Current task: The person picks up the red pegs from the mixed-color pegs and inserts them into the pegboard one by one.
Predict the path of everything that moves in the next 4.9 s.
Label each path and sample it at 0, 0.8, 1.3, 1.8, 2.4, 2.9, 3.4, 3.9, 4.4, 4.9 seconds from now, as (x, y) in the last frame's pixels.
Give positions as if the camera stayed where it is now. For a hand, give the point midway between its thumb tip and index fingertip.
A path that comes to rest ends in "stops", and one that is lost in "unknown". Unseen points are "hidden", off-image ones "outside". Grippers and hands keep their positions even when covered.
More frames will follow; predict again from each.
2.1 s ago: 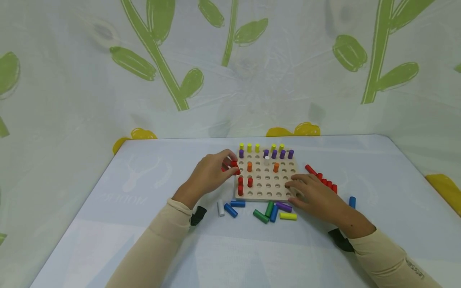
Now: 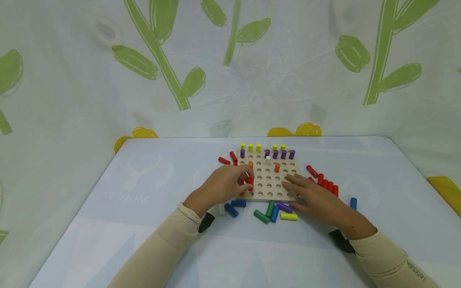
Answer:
left hand: (251, 186) (252, 191) (252, 192) (252, 192) (246, 182) (236, 174) (230, 172) (227, 172) stops

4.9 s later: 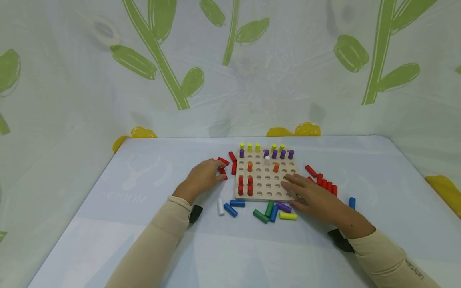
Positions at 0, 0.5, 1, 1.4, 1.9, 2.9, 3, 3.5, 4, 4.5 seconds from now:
red peg: (223, 171) (223, 172) (224, 171) (225, 171) (227, 166) (238, 165) (239, 166) (248, 170) (252, 174) (259, 176)
left hand: (224, 173) (222, 174) (225, 174) (226, 174) (229, 169) (241, 168) (242, 169) (249, 173) (253, 175) (260, 177)

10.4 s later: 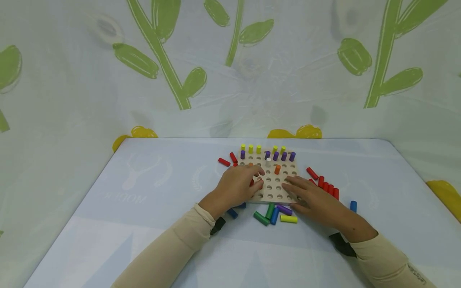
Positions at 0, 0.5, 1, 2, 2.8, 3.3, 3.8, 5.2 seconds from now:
left hand: (263, 180) (259, 175) (252, 170) (241, 162) (227, 160) (223, 159) (222, 162) (224, 167)

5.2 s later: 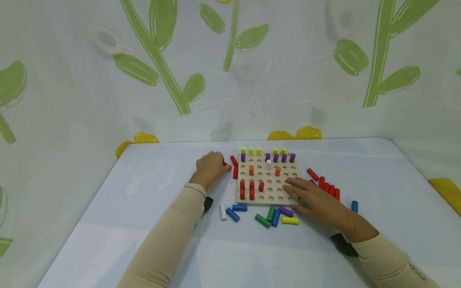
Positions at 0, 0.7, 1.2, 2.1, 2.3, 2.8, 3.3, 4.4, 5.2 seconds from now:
red peg: (226, 165) (227, 167) (229, 169) (228, 166) (229, 165) (233, 162) (242, 163) (260, 186) (260, 192)
left hand: (224, 170) (226, 170) (228, 172) (229, 170) (229, 168) (235, 164) (244, 165) (261, 192) (262, 197)

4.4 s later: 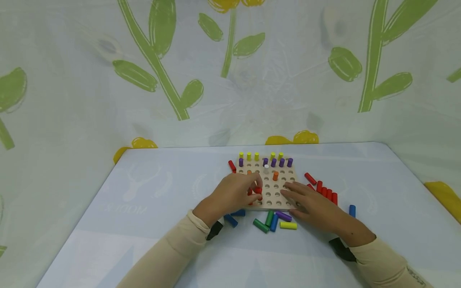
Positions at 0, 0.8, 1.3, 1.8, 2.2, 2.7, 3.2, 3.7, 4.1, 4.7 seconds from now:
red peg: (258, 190) (258, 196) (258, 197) stops
left hand: (260, 196) (260, 200) (261, 201) (260, 202) (261, 201) (261, 197) (248, 178) (232, 163) stops

